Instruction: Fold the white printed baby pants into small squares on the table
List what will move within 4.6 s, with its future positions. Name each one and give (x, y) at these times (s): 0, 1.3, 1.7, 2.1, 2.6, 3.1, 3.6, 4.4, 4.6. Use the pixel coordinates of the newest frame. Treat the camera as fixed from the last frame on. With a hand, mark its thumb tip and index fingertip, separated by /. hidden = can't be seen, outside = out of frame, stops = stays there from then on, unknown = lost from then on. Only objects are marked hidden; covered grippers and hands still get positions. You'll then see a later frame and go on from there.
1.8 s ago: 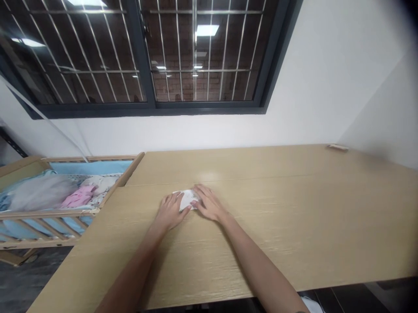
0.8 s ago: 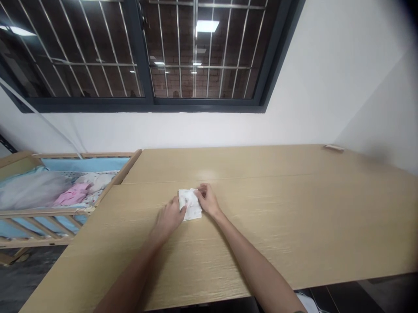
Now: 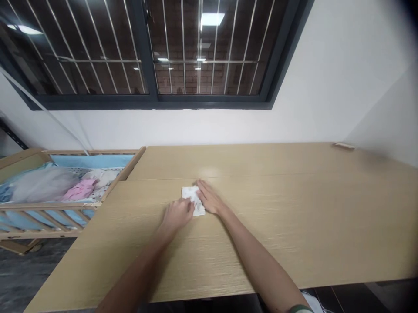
white printed baby pants: (193, 201) outside outside outside (192, 244) (192, 226) (192, 226) (180, 229) (174, 234)
right hand: (198, 191)/(196, 181) (106, 298)/(107, 309) outside/(112, 299) (187, 270)/(188, 260) (218, 188)/(211, 187) (212, 181)/(208, 181) (209, 181)/(211, 180) (192, 172)/(195, 168) (180, 175)/(182, 170)

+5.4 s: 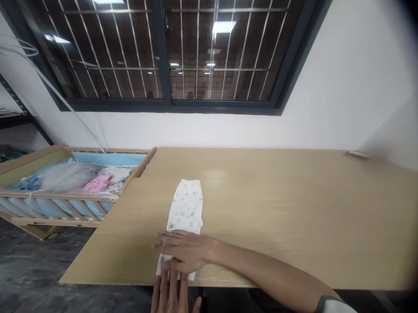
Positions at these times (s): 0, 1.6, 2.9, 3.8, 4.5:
white printed baby pants: (184, 222) (200, 237) (198, 208) (199, 208) (198, 197)
left hand: (188, 290)/(185, 268) (184, 285)/(195, 277) (203, 243)/(197, 227) (186, 225)/(191, 225) (185, 191)/(187, 187)
right hand: (163, 267)/(152, 244) (218, 279)/(206, 276) (187, 214)/(179, 204) (208, 235)/(204, 221) (208, 187)/(207, 183)

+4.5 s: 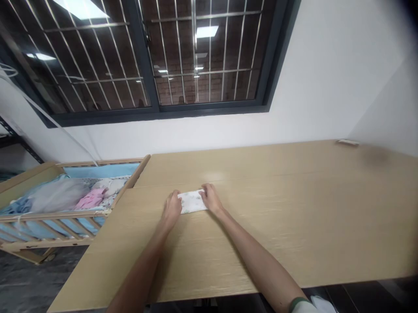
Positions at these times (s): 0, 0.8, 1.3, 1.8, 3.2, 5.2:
white printed baby pants: (193, 202) (192, 201) (193, 200) (197, 205) (195, 206) (181, 283)
left hand: (178, 196)/(180, 192) (193, 206)/(183, 194) (188, 207)/(187, 197) (190, 206)/(187, 199) (189, 205)/(183, 209) (111, 248)/(106, 241)
right hand: (202, 190)/(200, 186) (197, 199)/(196, 188) (202, 204)/(196, 191) (200, 189)/(206, 181) (200, 196)/(199, 188) (243, 237)/(228, 233)

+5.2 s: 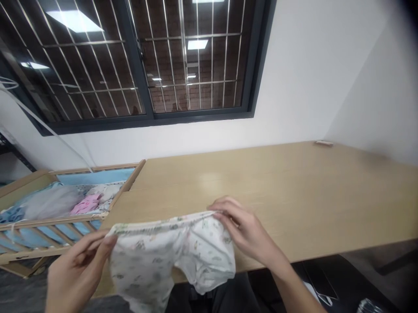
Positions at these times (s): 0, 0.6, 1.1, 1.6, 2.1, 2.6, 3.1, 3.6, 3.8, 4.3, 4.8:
white printed baby pants: (173, 255) (194, 237) (197, 228) (195, 226) (180, 226) (175, 230) (174, 225) (176, 230) (177, 230) (183, 228) (187, 234)
left hand: (114, 235)/(109, 231) (173, 194)/(172, 195) (189, 194)/(187, 194) (237, 257)/(231, 261) (193, 258)/(196, 280) (150, 274)/(151, 289) (183, 284)/(177, 261) (180, 284)/(179, 261) (187, 285)/(183, 264) (181, 276)/(185, 265) (170, 288)/(186, 277)
right hand: (219, 214)/(208, 213) (209, 189)/(206, 188) (206, 183)/(207, 184) (207, 185)/(208, 184) (193, 179)/(194, 176) (175, 186)/(173, 183) (156, 263)/(144, 248) (169, 202)/(169, 193) (175, 195)/(175, 187) (183, 215)/(179, 216) (202, 279)/(187, 271)

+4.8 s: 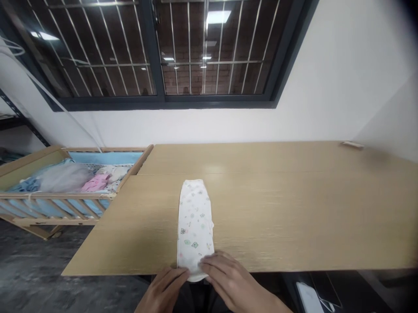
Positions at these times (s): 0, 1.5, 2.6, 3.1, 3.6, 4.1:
white printed baby pants: (195, 228) (195, 201) (195, 202) (194, 201) (194, 192) (194, 190)
left hand: (176, 280)/(192, 273) (203, 236)/(196, 222) (183, 221)/(188, 222) (181, 215)/(183, 215) (182, 186)/(183, 184) (200, 195)/(193, 182)
right hand: (210, 278)/(194, 267) (180, 217)/(173, 208) (206, 228)/(196, 211) (207, 210)/(201, 210) (201, 182)/(200, 178) (190, 200)/(185, 188)

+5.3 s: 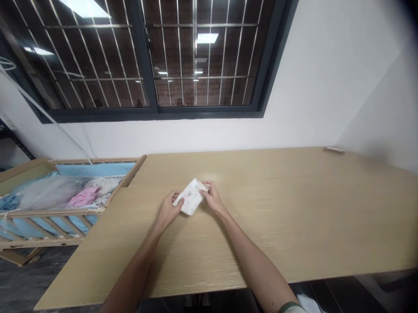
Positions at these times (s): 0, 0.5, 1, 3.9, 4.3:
white printed baby pants: (191, 197) (192, 206) (191, 204) (168, 301) (193, 254)
left hand: (182, 198)/(182, 194) (185, 206)/(182, 200) (201, 226)/(202, 219) (108, 273)/(108, 268) (161, 213)/(158, 220)
right hand: (200, 189)/(202, 183) (198, 191)/(199, 186) (184, 208)/(177, 207) (237, 254)/(221, 245) (216, 203)/(213, 203)

